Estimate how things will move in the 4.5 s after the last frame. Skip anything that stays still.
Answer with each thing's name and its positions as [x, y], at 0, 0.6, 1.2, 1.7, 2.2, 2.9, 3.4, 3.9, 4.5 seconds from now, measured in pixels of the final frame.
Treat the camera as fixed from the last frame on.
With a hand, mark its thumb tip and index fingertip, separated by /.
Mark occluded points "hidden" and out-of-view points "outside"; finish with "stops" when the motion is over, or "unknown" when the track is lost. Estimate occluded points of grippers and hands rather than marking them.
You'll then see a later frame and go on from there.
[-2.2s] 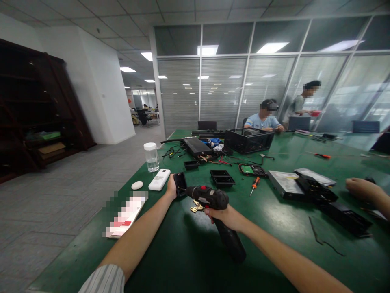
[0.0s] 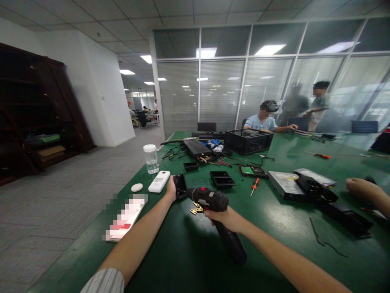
right hand: [204, 214]/[206, 215] [204, 214]/[206, 215] [210, 210]/[204, 210] [208, 221]/[204, 215] stops

